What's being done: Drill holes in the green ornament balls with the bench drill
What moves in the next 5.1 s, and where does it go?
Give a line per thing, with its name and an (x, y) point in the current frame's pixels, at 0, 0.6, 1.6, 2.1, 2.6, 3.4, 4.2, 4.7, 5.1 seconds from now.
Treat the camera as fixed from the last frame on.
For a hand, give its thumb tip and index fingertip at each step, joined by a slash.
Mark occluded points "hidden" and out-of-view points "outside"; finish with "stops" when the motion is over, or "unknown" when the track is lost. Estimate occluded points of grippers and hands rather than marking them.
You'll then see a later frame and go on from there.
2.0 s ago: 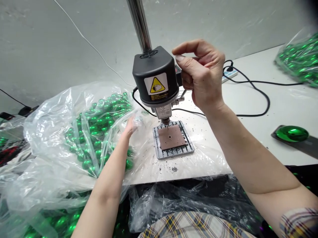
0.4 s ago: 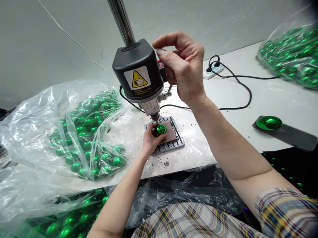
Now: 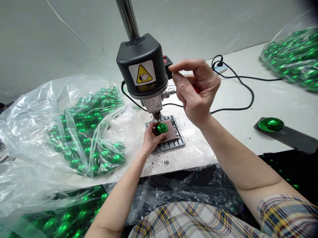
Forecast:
shiny green ornament ball: hidden hidden hidden hidden (118, 145) (147, 134) (160, 129) stops
metal drill feed lever with red knob: (183, 89) (180, 98) (173, 85) (170, 85) (171, 85) (174, 84) (175, 83) (179, 86) (179, 96)
left hand: (168, 133)/(160, 124) (167, 133)/(160, 124) (171, 184)/(171, 175) (122, 133)/(124, 133) (121, 149)/(120, 138) (152, 134)/(146, 130) (166, 133)/(160, 123) stops
right hand: (174, 72)/(170, 71) (176, 103)/(180, 97) (164, 48)/(162, 43) (162, 55)/(159, 45) (167, 55)/(161, 44) (161, 39)/(162, 41) (162, 41)/(162, 41) (169, 56)/(167, 55) (179, 85)/(174, 81)

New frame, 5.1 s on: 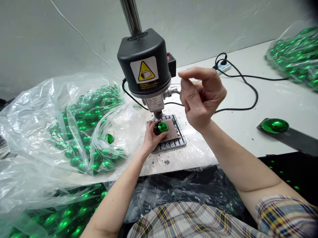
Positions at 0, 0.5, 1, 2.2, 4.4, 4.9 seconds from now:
shiny green ornament ball: (162, 128) (162, 129) (180, 188) hidden hidden hidden
shiny green ornament ball: (109, 138) (109, 138) (109, 138) (107, 129) (164, 127) (163, 127)
metal drill feed lever with red knob: (183, 95) (182, 100) (179, 84) (174, 85) (179, 79) (187, 87)
left hand: (168, 131)/(162, 121) (168, 131)/(162, 122) (180, 196)/(185, 182) (115, 131)/(114, 123) (168, 131)/(163, 122) (167, 132)/(162, 122)
right hand: (184, 83)/(179, 79) (181, 104)/(182, 100) (171, 39)/(168, 32) (170, 49)/(165, 38) (165, 31)/(160, 33) (180, 63)/(176, 67)

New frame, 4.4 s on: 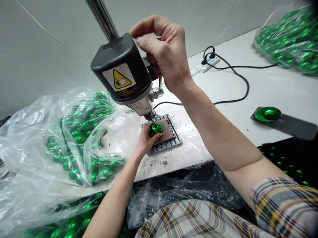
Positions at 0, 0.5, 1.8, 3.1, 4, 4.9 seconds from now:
shiny green ornament ball: (157, 129) (155, 129) (151, 137) hidden hidden hidden
shiny green ornament ball: hidden hidden hidden hidden (110, 143) (144, 136)
metal drill feed lever with red knob: (160, 82) (165, 90) (160, 82) (158, 86) (158, 85) (159, 83)
left hand: (162, 133)/(157, 124) (162, 133)/(156, 124) (160, 140)/(153, 130) (116, 143)/(119, 143) (117, 144)/(115, 137) (145, 135)/(143, 130)
right hand: (137, 37)/(132, 40) (153, 68)/(150, 72) (143, 43)/(136, 32) (147, 55)/(133, 45) (146, 52)/(133, 43) (139, 41)/(135, 41)

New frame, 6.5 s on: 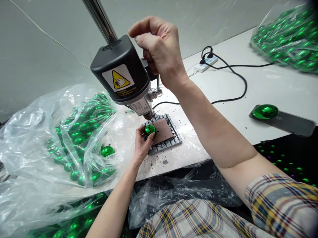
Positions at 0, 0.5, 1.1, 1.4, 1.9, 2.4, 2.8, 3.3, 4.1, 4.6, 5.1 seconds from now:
shiny green ornament ball: (150, 130) (155, 130) (156, 129) (157, 129) (156, 129) (156, 129) (168, 169) hidden hidden hidden hidden
shiny green ornament ball: (107, 151) (107, 151) (107, 151) (107, 151) (107, 151) (107, 151) (107, 151) (107, 151) (114, 140) (150, 132) (154, 130)
metal drill feed lever with red knob: (158, 80) (158, 80) (157, 87) (163, 93) (165, 101) (158, 89) (157, 80) stops
left hand: (154, 133)/(146, 127) (161, 133)/(152, 124) (163, 132)/(154, 124) (163, 132)/(154, 124) (164, 132)/(154, 124) (163, 132)/(154, 124) (173, 173)/(166, 158) (182, 204)/(180, 191) (118, 145)/(114, 130) (155, 135)/(150, 126) (160, 133)/(154, 125)
right hand: (141, 41)/(131, 39) (141, 42)/(131, 37) (139, 48)/(136, 50) (151, 77)/(147, 78) (158, 102)/(154, 101) (148, 60)/(142, 51) (143, 47)/(133, 37) (145, 51)/(132, 43) (142, 48)/(131, 41) (142, 45)/(132, 38) (141, 45)/(131, 38)

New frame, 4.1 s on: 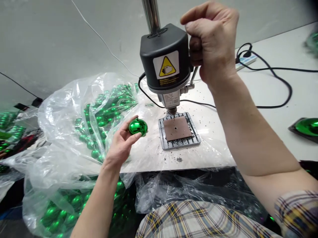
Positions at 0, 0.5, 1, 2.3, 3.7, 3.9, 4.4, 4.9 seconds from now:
shiny green ornament ball: (138, 127) (169, 126) (173, 124) (176, 124) hidden hidden hidden hidden
metal drill feed lever with red knob: (195, 73) (197, 72) (197, 71) (203, 92) (194, 78) (194, 78) stops
left hand: (142, 132)/(138, 118) (174, 130)/(169, 120) (179, 129)/(173, 120) (181, 129)/(176, 119) (183, 188)/(181, 174) (185, 202)/(189, 195) (125, 129)/(128, 127) (126, 129)/(124, 121)
right hand: (190, 34)/(184, 25) (191, 31)/(186, 21) (191, 31)/(185, 22) (201, 96)/(204, 91) (191, 46)/(189, 34) (191, 48)/(188, 33) (190, 45)/(186, 32) (191, 44)/(187, 30)

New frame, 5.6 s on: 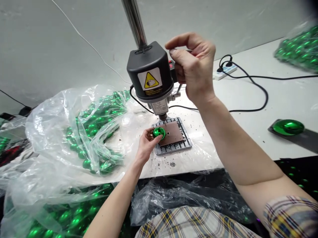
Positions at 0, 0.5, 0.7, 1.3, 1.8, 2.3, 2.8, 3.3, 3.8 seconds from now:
shiny green ornament ball: (159, 134) (166, 130) (168, 129) (168, 130) (168, 130) (168, 130) (183, 186) hidden hidden
metal drill feed lever with red knob: (180, 86) (181, 85) (181, 85) (186, 94) (184, 101) (180, 90) (181, 84) stops
left hand: (162, 135)/(155, 128) (171, 134)/(165, 126) (173, 133)/(167, 124) (173, 134)/(166, 125) (173, 134)/(167, 125) (173, 133)/(166, 125) (188, 199)/(192, 186) (177, 203)/(182, 195) (118, 132)/(118, 126)
right hand: (169, 52)/(165, 51) (169, 52)/(166, 52) (168, 51)/(166, 50) (178, 77)/(175, 79) (183, 103)/(183, 100) (172, 57)/(173, 49) (172, 54)/(167, 44) (169, 57)/(165, 51) (167, 56)/(164, 49)

